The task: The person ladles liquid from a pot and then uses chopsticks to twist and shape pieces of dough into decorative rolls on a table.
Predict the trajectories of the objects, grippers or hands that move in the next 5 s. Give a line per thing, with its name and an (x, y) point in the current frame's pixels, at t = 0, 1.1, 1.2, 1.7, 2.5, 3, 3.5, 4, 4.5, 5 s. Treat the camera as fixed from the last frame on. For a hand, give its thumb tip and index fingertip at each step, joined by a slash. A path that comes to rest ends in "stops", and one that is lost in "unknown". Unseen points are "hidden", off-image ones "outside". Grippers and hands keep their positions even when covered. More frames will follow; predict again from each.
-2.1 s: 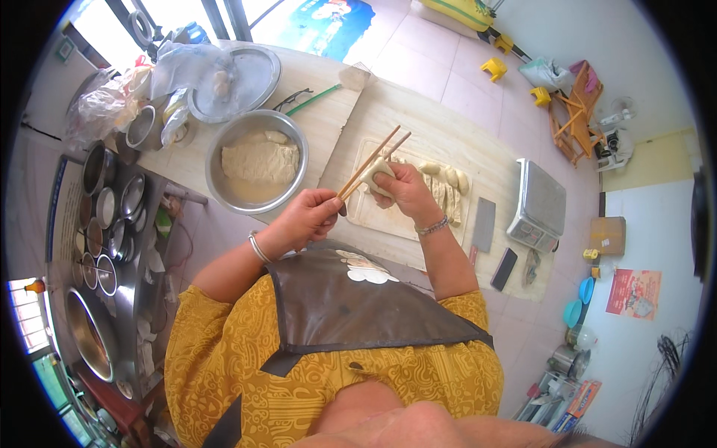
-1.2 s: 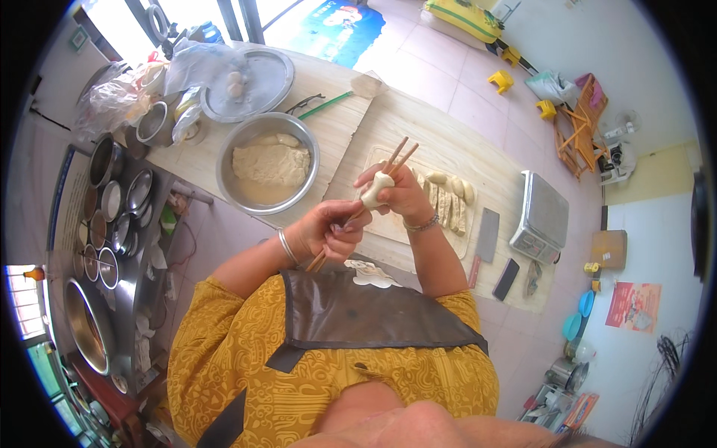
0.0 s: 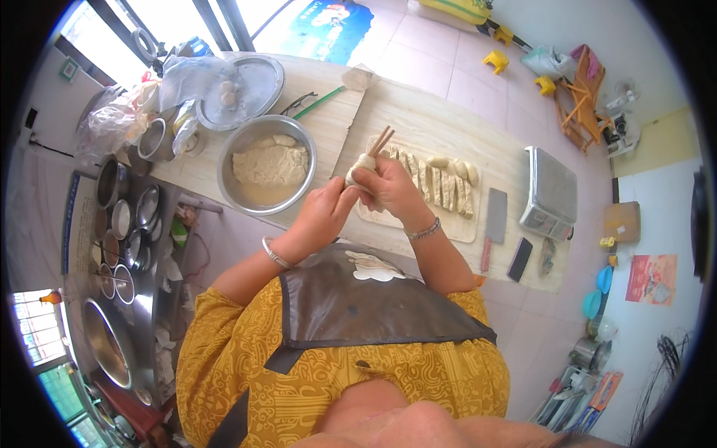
pair of wooden chopsticks: (356, 174) (359, 173) (361, 182) (351, 163) (344, 195) (336, 188) (330, 183) (349, 185) (354, 164) (358, 175)
piece of pale dough: (361, 171) (367, 168) (370, 174) (360, 156) (350, 188) (346, 173) (334, 169) (359, 172) (365, 148) (364, 160)
left hand: (352, 182)/(356, 199) (361, 183)/(357, 198) (363, 179)/(357, 204) (359, 173)/(342, 179) (337, 181)/(344, 218) (340, 175)/(347, 193) (344, 182)/(344, 182) (364, 191)/(361, 193) (369, 163)/(367, 165) (364, 180)/(364, 185)
right hand: (358, 176)/(351, 175) (363, 172)/(359, 167) (374, 185)/(359, 170) (359, 155)/(358, 155) (353, 194)/(334, 174) (355, 196)/(352, 183) (354, 201)/(353, 199) (379, 158)/(372, 171) (380, 135)/(377, 143) (361, 132)/(355, 137)

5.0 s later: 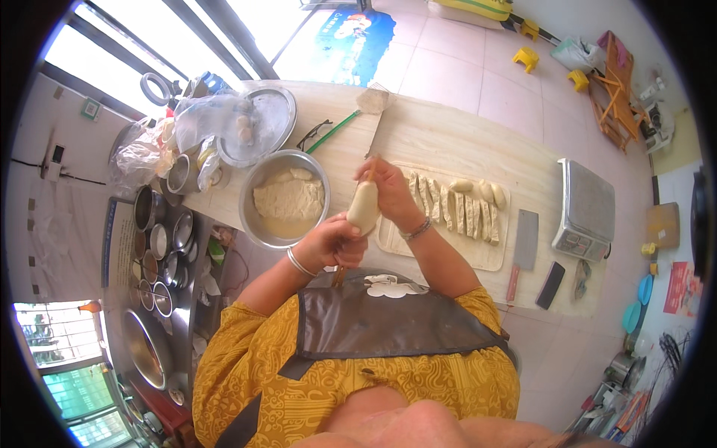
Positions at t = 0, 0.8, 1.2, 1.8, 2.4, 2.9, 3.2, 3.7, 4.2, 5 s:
pair of wooden chopsticks: (356, 224) (348, 219) (353, 223) (348, 231) (358, 215) (354, 216) (351, 233) (352, 233) (360, 245) (324, 252)
piece of pale dough: (363, 207) (360, 197) (363, 197) (359, 204) (361, 188) (367, 186) (359, 201) (363, 205) (369, 212) (322, 230)
left hand: (361, 230)/(363, 234) (361, 218)/(357, 230) (348, 209)/(357, 221) (349, 222)/(343, 247) (370, 213)/(369, 214) (365, 204)/(362, 217) (345, 204)/(353, 237) (371, 234)/(372, 234) (365, 247)/(376, 247) (324, 192)/(321, 196)
right hand: (359, 176)/(356, 181) (370, 169)/(368, 179) (366, 171)/(359, 169) (373, 166)/(367, 174) (380, 165)/(373, 170) (392, 165)/(384, 170) (375, 179)/(373, 186) (389, 181)/(386, 189) (386, 178)/(376, 184) (326, 193)/(330, 199)

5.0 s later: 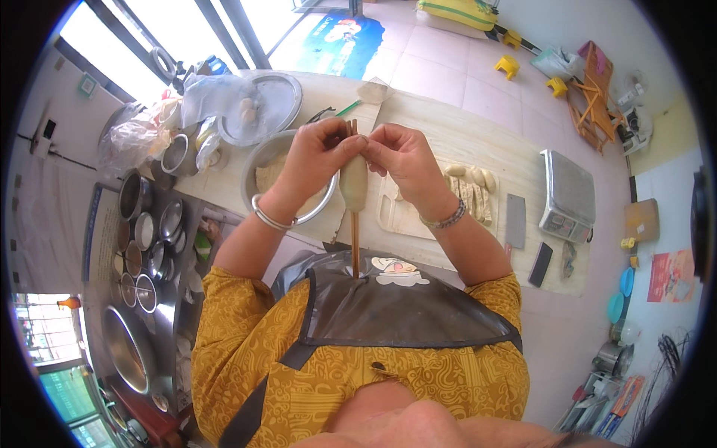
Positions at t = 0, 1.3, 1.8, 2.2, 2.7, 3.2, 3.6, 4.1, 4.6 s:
pair of wooden chopsticks: (355, 202) (335, 205) (342, 202) (335, 206) (327, 204) (341, 202) (342, 220) (341, 190) (364, 213)
piece of pale dough: (354, 179) (330, 175) (341, 173) (329, 175) (317, 187) (345, 204) (354, 221) (341, 189) (349, 208)
left hand: (358, 144)/(354, 148) (330, 139)/(333, 149) (341, 138)/(332, 150) (315, 124)/(329, 143) (271, 122)/(284, 159) (339, 165)/(372, 177) (344, 197)/(373, 198) (312, 151)/(368, 158) (326, 163)/(367, 207)
right hand: (364, 141)/(364, 149) (341, 200)/(352, 208) (336, 199)/(353, 204) (345, 205)/(346, 216) (336, 199)/(331, 212) (356, 209)/(358, 225) (347, 218)/(351, 229) (384, 216)/(384, 229) (395, 222)/(402, 236)

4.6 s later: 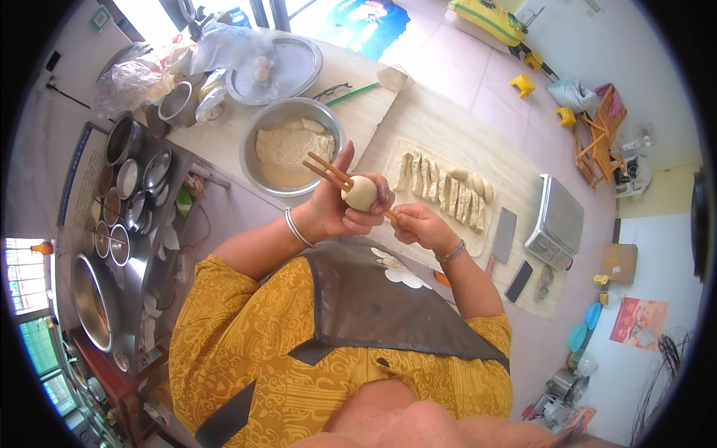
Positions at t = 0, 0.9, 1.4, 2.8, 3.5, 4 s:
pair of wooden chopsticks: (370, 199) (352, 214) (314, 194) (387, 199) (401, 189) (444, 197)
piece of pale dough: (360, 193) (306, 185) (290, 169) (291, 179) stops
strip of pale dough: (481, 215) (481, 215) (481, 215) (477, 214) (477, 222) (477, 234)
left hand: (346, 140)/(383, 196) (328, 157)/(326, 196) (304, 157)/(306, 174) (401, 200)/(395, 205) (405, 195)/(404, 196) (442, 211)/(438, 216)
right hand: (399, 215)/(403, 231) (380, 225)/(381, 241) (347, 207)/(340, 186) (475, 211)/(478, 214) (487, 226)/(486, 224) (479, 237)/(482, 234)

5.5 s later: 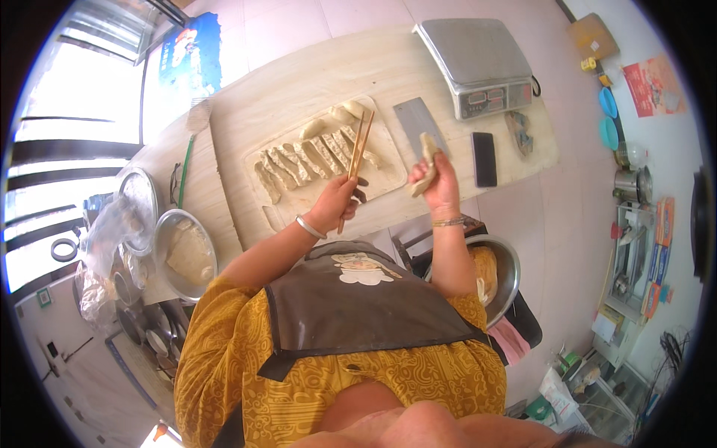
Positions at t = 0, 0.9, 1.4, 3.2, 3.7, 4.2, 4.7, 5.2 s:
pair of wooden chopsticks: (355, 170) (265, 245) (246, 231) (207, 263) (213, 270) (214, 265) (215, 266) (206, 245)
strip of pale dough: (427, 166) (279, 217) (261, 226) (198, 249) (204, 256) (203, 253) (207, 253) (204, 239)
left hand: (355, 180)/(365, 187) (266, 252)/(278, 270) (244, 250)/(249, 256) (193, 247)/(211, 272) (202, 254)/(221, 285) (204, 251)/(224, 277) (197, 250)/(226, 277) (201, 250)/(225, 256)
right hand: (440, 152)/(431, 156) (270, 206)/(266, 203) (252, 227)/(255, 232) (190, 250)/(181, 244) (204, 269)/(190, 252) (207, 266)/(194, 256) (208, 265)/(194, 251) (202, 255)/(201, 244)

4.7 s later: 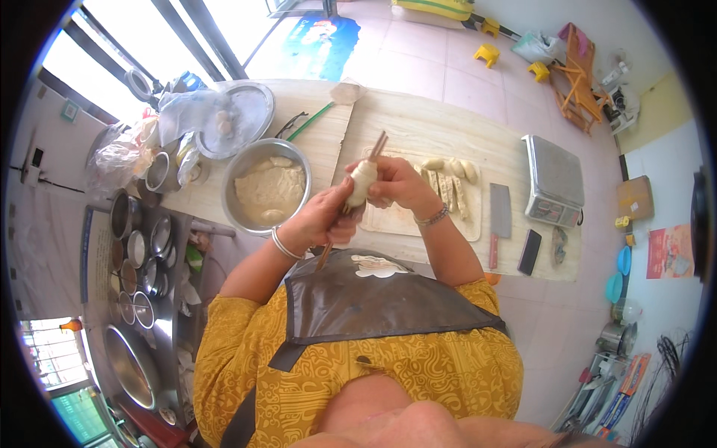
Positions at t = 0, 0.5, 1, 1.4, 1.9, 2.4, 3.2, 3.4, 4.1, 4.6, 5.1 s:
pair of wooden chopsticks: (352, 199) (353, 179) (351, 176) (362, 210) (360, 209) (348, 190) (352, 206) (347, 186) (352, 210) (339, 189) (350, 205)
strip of pale dough: (362, 183) (359, 172) (358, 170) (369, 196) (369, 193) (355, 169) (358, 192) (361, 175) (360, 189) (345, 162) (364, 176)
left hand: (348, 175)/(352, 215) (353, 178)/(355, 200) (351, 178)/(348, 202) (359, 191)/(348, 232) (355, 181)/(353, 225) (367, 191)/(364, 194) (357, 209)/(354, 211) (348, 190)/(344, 192) (354, 200)/(359, 221) (355, 179)/(348, 190) (363, 197)/(358, 210)
right hand: (370, 189)/(350, 173) (353, 181)/(348, 175) (355, 178)/(352, 169) (367, 199)/(355, 188) (373, 193)/(356, 180) (367, 176)/(368, 180) (365, 150)/(355, 167) (368, 143)/(362, 160) (369, 151)/(361, 168) (360, 157)/(364, 166) (374, 141)/(360, 159)

